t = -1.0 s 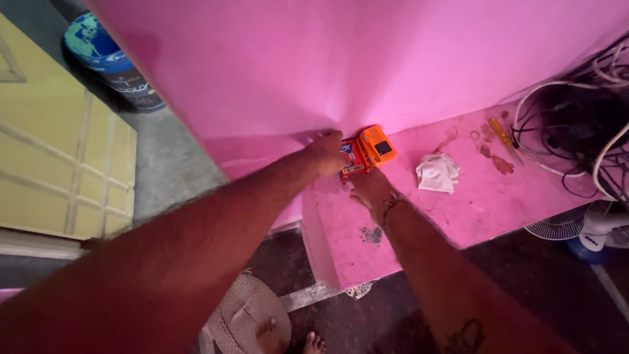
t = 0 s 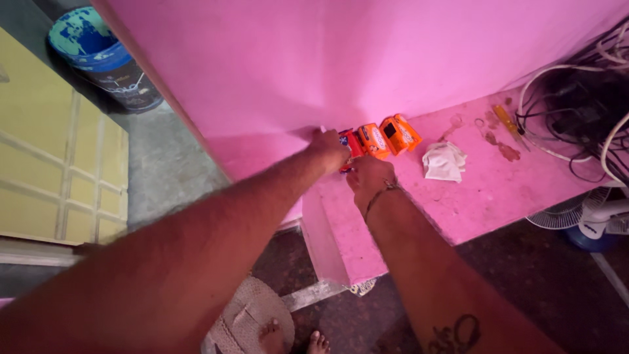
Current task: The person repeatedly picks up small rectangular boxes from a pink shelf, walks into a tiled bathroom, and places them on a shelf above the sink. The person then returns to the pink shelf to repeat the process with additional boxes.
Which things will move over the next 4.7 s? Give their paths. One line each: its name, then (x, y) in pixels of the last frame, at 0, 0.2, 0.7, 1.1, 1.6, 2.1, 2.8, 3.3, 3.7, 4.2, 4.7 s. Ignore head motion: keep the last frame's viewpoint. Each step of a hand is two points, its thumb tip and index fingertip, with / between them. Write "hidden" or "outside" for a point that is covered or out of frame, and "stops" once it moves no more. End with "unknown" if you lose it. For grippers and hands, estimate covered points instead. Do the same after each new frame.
red and blue soap packet: (350, 148) (349, 148) (350, 149) (346, 159) (357, 152) (328, 173) (248, 226) outside hidden hidden outside
left hand: (339, 159)/(337, 157) (345, 152)/(337, 146) (341, 142)/(338, 146) (334, 151)/(335, 156) (345, 145)/(348, 154) (312, 160)/(347, 171) (252, 202)/(275, 200) outside unknown
right hand: (355, 159)/(357, 158) (349, 166)/(347, 163) (356, 158)/(352, 157) (370, 155)/(362, 160) (374, 142)/(370, 144) (347, 135)/(334, 150) (301, 177)/(278, 183) outside unknown

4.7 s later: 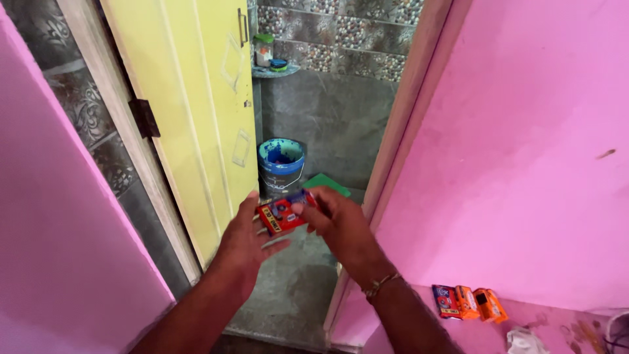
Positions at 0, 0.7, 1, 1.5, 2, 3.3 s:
red and blue soap packet: (286, 212) (259, 163) (238, 145) (233, 106) (242, 80) (258, 6)
left hand: (252, 194)/(276, 204) (232, 161)/(253, 162) (211, 145)/(234, 147) (210, 97)/(228, 106) (216, 73)/(236, 76) (257, 6)/(260, 3)
right hand: (296, 206)/(298, 209) (280, 157)/(278, 143) (257, 142)/(259, 128) (242, 93)/(239, 96) (254, 69)/(259, 69) (263, 6)/outside

